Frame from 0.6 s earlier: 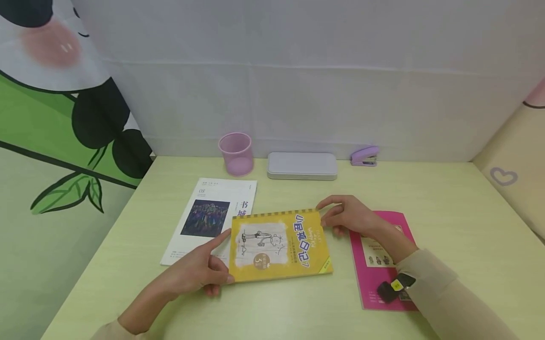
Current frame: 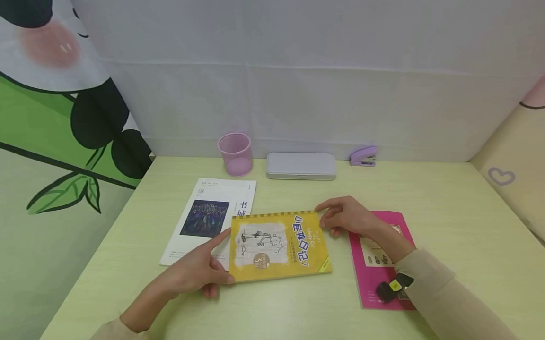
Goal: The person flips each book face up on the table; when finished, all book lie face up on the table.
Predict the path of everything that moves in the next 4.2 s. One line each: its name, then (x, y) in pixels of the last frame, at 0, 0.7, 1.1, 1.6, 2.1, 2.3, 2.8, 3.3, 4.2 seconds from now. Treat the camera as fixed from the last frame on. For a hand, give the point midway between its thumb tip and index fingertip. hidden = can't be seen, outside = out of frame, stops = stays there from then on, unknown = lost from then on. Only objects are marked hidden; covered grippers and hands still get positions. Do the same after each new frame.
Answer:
left hand: (226, 255) (225, 254) (222, 230) (228, 223) (229, 223) (229, 223) (228, 224) (227, 228) (224, 234)
right hand: (311, 218) (309, 218) (310, 215) (325, 224) (321, 259) (320, 261) (320, 260) (320, 252) (320, 242)

